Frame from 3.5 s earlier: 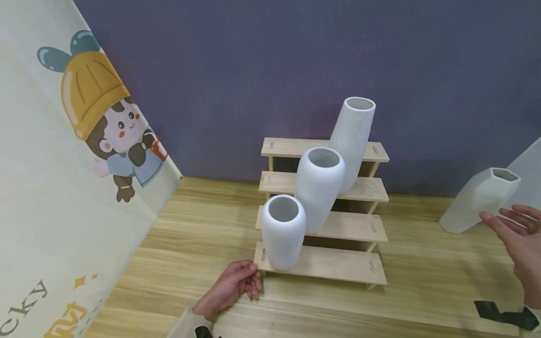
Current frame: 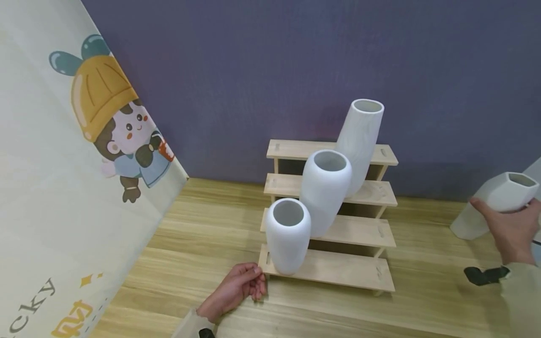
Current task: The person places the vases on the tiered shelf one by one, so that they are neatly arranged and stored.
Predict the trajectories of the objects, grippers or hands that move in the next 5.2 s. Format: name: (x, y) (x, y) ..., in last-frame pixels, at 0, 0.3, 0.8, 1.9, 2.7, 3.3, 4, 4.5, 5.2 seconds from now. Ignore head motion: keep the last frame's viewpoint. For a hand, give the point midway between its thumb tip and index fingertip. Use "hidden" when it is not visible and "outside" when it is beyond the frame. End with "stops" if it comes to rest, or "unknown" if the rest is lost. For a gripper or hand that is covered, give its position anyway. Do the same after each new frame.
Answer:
white faceted vase: (494, 204) (494, 204) (494, 203) (495, 205) (496, 207) (505, 230) (510, 222) (503, 196) (502, 189)
right hand: (507, 197) (509, 194) (512, 192) (517, 193) (512, 194) (524, 216) (530, 207) (517, 181) (512, 172)

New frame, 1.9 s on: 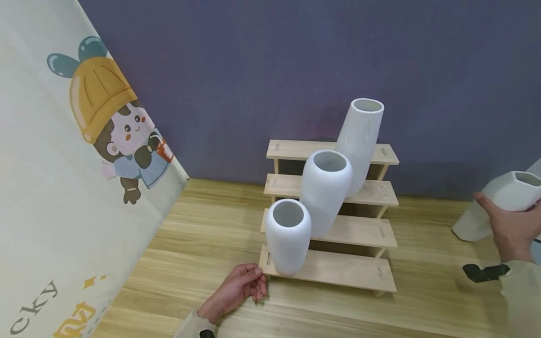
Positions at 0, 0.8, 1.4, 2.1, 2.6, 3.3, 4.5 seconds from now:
white faceted vase: (498, 204) (498, 206) (508, 230) (514, 221) (506, 195) (504, 188) (505, 171)
left hand: (264, 279) (264, 279) (252, 289) (252, 289) (264, 280) stops
right hand: (519, 192) (515, 193) (527, 216) (533, 206) (520, 180) (514, 171) (519, 150)

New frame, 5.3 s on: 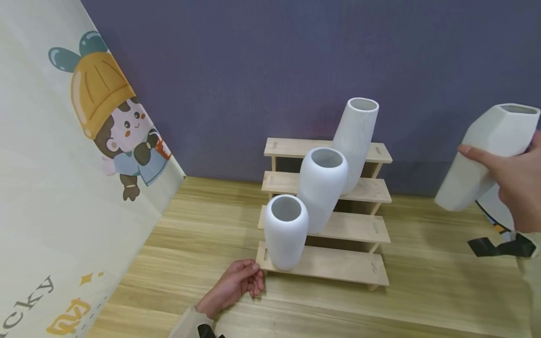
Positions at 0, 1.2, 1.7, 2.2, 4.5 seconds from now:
white faceted vase: (487, 155) (473, 130) (461, 127) (450, 100) (409, 99)
left hand: (261, 274) (271, 268) unknown
right hand: (498, 135) (475, 113) (461, 107) (451, 86) (412, 78)

